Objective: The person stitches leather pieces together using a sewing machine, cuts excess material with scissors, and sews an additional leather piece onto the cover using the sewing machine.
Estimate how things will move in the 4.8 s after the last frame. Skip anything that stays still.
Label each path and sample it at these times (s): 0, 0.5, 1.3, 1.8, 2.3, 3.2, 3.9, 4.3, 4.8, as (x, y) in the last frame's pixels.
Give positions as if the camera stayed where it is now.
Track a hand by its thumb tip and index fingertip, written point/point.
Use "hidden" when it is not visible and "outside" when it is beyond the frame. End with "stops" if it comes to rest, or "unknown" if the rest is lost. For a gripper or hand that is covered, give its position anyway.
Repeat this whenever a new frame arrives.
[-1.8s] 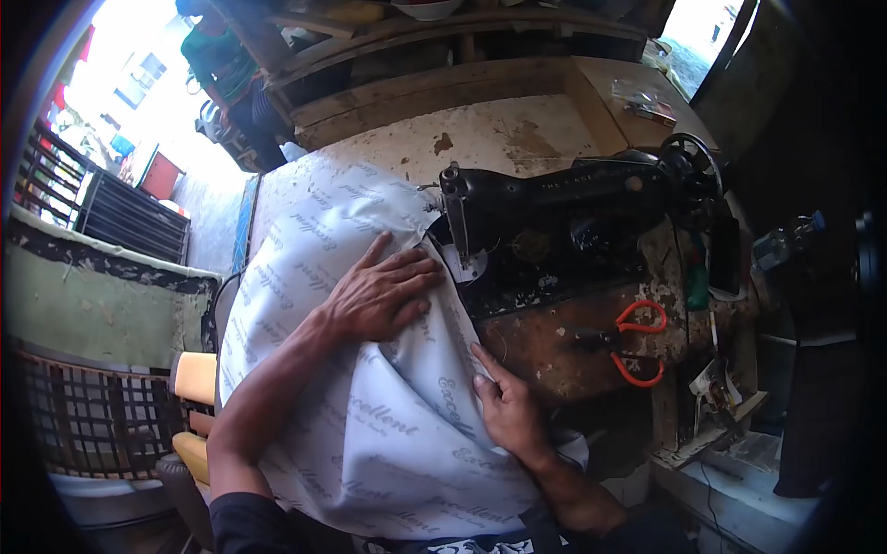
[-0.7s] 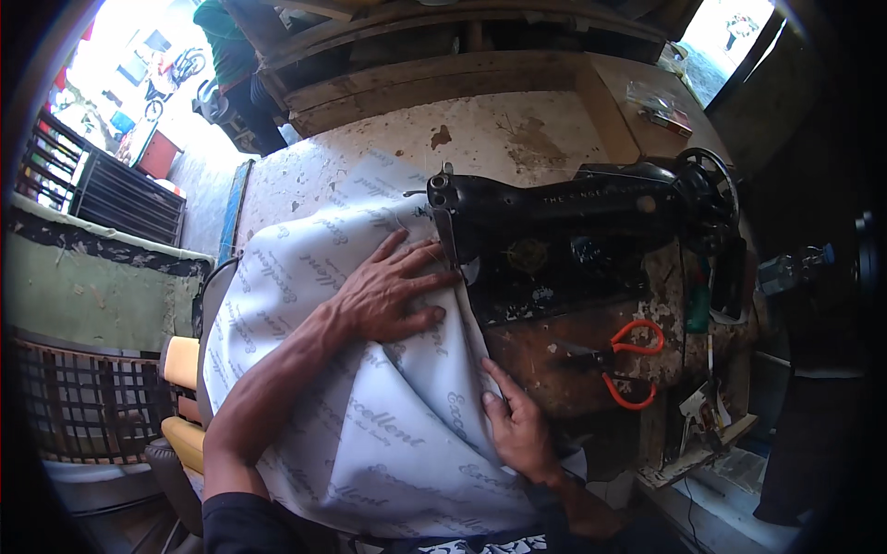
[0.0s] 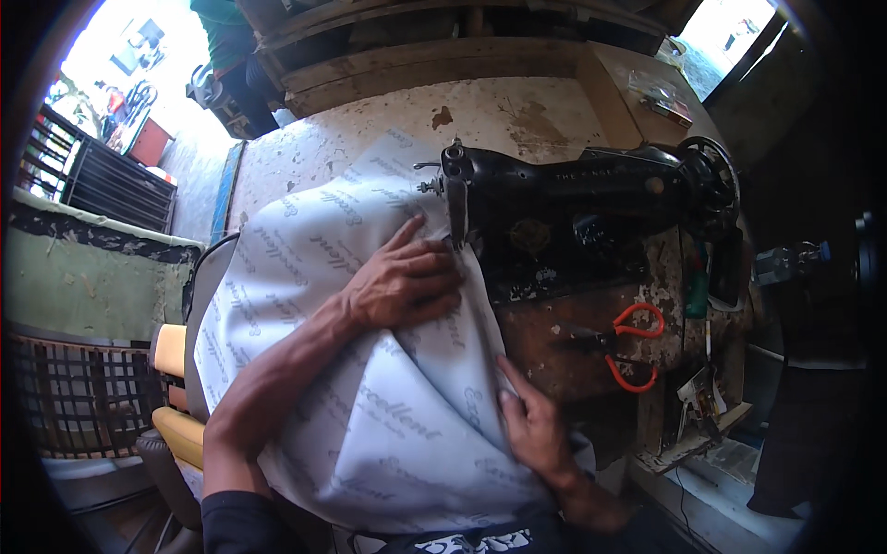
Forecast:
brown leather cover with white printed backing: (367, 346) (364, 333) stops
left hand: (449, 296)/(457, 271) (445, 288)/(452, 273) (436, 288)/(457, 267) (431, 294)/(459, 271) (441, 301)/(464, 278) (442, 296)/(462, 275) (436, 296)/(452, 276) (436, 308)/(453, 284) (428, 306)/(454, 282)
right hand: (502, 390)/(501, 355) (505, 379)/(500, 353) (484, 285)/(481, 283) (728, 79)/(732, 88) (707, 132)/(705, 144) (715, 132)/(703, 143) (490, 196)/(481, 197) (467, 206)/(450, 178) (466, 237)/(481, 226)

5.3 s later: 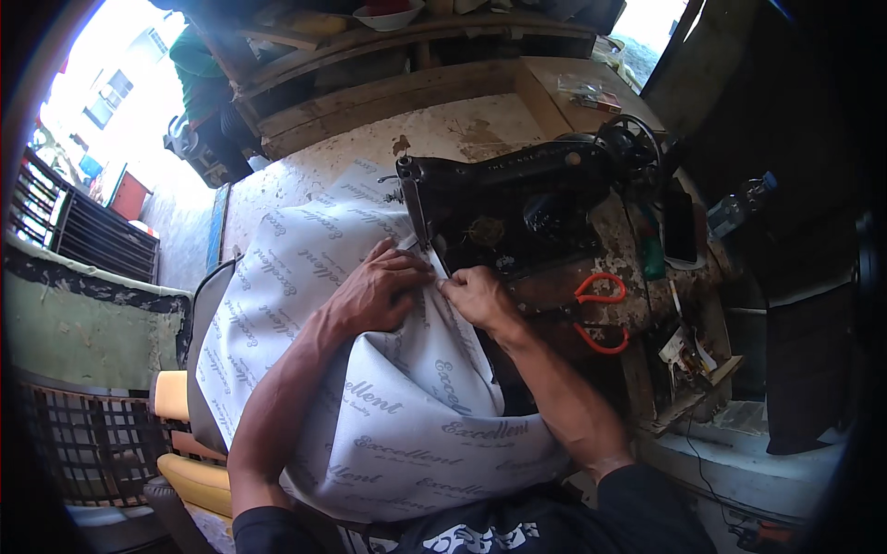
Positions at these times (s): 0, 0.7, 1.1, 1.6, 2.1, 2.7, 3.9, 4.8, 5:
brown leather cover with white printed backing: (353, 346) (345, 338) (350, 324) (353, 308) (363, 330) (349, 336) (351, 338) (348, 322) (347, 322)
left hand: (403, 303)/(430, 277) (401, 315)/(433, 283) (398, 308)/(426, 274) (393, 286)/(420, 266) (243, 312)/(212, 288) (216, 417)/(209, 429) (191, 384)/(212, 397) (443, 331)/(437, 290) (444, 334)/(440, 290)
right hand: (437, 284)/(446, 293) (445, 297)/(458, 305) (443, 287)/(456, 301) (438, 272)/(454, 284) (449, 308)/(463, 317) (452, 311)/(464, 318) (459, 324)/(473, 336) stops

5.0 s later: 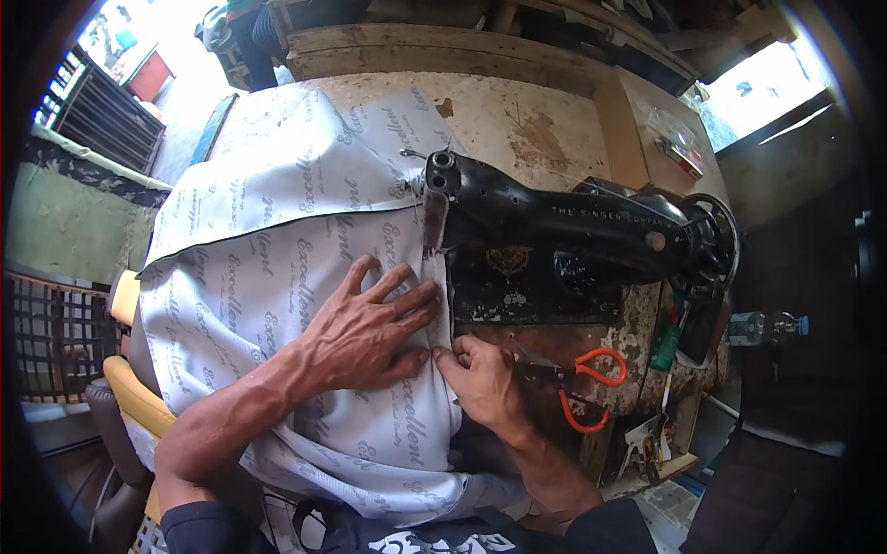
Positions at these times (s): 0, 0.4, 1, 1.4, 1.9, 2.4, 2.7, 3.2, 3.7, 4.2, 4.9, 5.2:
brown leather cover with white printed backing: (316, 305) (317, 306) (320, 301) (315, 299) (319, 295) (316, 287) (316, 285) (332, 298) (325, 293) (311, 308) (292, 292) (294, 296)
left hand: (420, 355)/(432, 303) (417, 362)/(430, 307) (426, 386)/(437, 330) (404, 384)/(428, 322) (387, 348)/(426, 301) (390, 326)/(430, 285) (386, 317)/(427, 280) (240, 294)/(223, 255) (201, 377)/(204, 389) (156, 360)/(158, 365) (94, 277)/(80, 278) (133, 223)/(120, 201)
right hand: (439, 350)/(451, 362) (455, 232)/(462, 221) (404, 151)/(415, 139) (397, 152)/(409, 127) (392, 139)/(407, 111) (406, 122)/(412, 101) (411, 114)/(418, 97) (440, 293)/(450, 290) (444, 344)/(453, 353) (443, 333)/(442, 349) (421, 371)/(436, 377) (419, 375)/(432, 383)

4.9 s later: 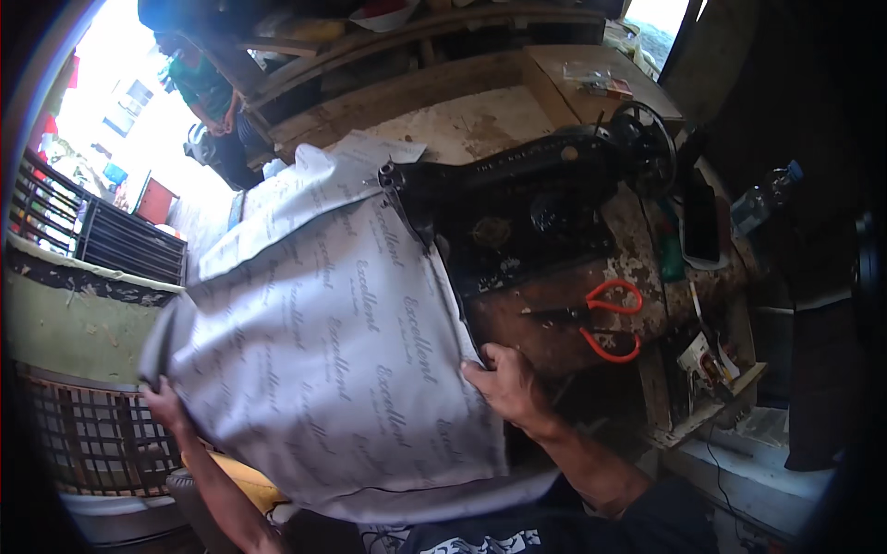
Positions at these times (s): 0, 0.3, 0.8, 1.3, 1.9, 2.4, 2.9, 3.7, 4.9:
brown leather cover with white printed backing: (340, 339) (338, 334) (346, 339) (372, 360) (372, 376) (379, 390) (369, 386) (347, 330) (336, 315)
left hand: (160, 378)/(146, 382) (188, 318)/(172, 303) (429, 321)/(439, 295) (413, 281)/(407, 267) (408, 282)/(406, 263) (403, 268)/(410, 261) (409, 272)/(418, 261) (461, 308)/(441, 278) (478, 342)/(452, 289)
right hand: (462, 363)/(480, 367) (460, 366)/(476, 372) (461, 358)/(470, 370) (440, 342)/(425, 326) (434, 335)/(402, 324) (405, 331)/(384, 314) (390, 351)/(370, 337) (467, 249)/(468, 251) (408, 181)/(409, 176)

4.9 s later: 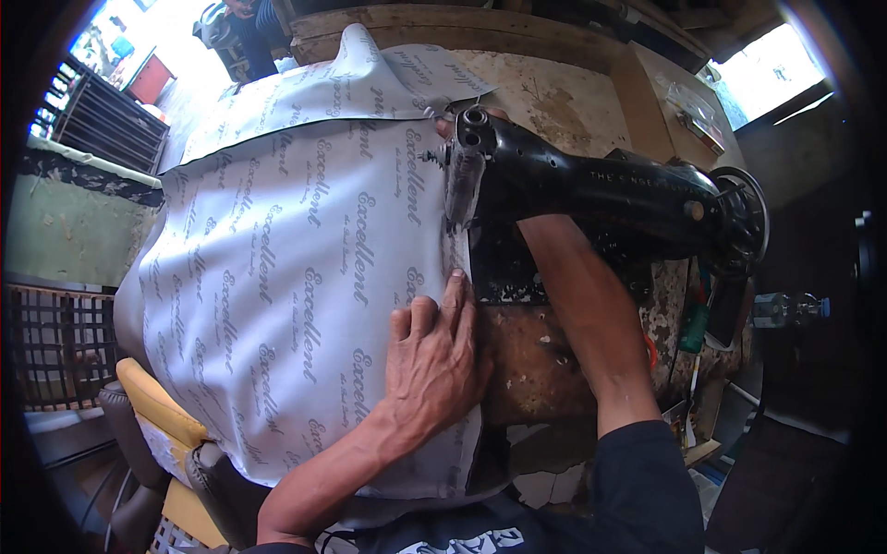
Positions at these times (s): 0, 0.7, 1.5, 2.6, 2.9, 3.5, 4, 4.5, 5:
brown leather cover with white printed backing: (312, 277) (316, 277) (295, 290) (316, 269) (319, 268) (318, 272) (311, 284) (290, 291) (289, 296)
left hand: (477, 355)/(465, 287) (477, 341)/(466, 274) (477, 332)/(462, 294) (480, 332)/(465, 287) (469, 362)/(467, 314) (465, 352)/(468, 304) (470, 346)/(471, 301) (479, 341)/(477, 293) (461, 344)/(461, 295)
right hand: (444, 135)/(444, 127) (434, 117)/(445, 124) (415, 116)/(429, 120) (412, 116)/(428, 122) (412, 114)/(429, 119) (410, 111)/(428, 115) (416, 104)/(432, 110) (514, 200)/(482, 178) (570, 266)/(561, 264)

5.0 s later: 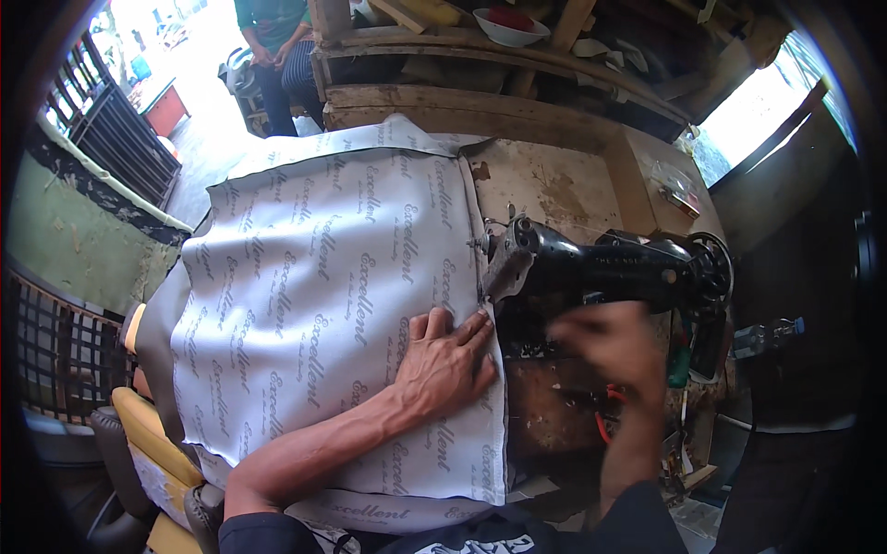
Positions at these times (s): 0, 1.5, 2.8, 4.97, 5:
brown leather cover with white printed backing: (340, 305) (289, 330) (201, 397) (329, 372) (332, 371)
orange-handled scissors: (606, 409) (611, 410) (561, 402) hidden hidden
left hand: (489, 363)/(491, 322) (309, 379)/(310, 344) (327, 491)/(358, 443) (390, 452)/(373, 424) (345, 430)/(314, 400)
right hand: (585, 296)/(577, 297) (622, 415)/(622, 371) (484, 420)/(513, 351) (492, 298)/(489, 268) (503, 296)/(503, 268)

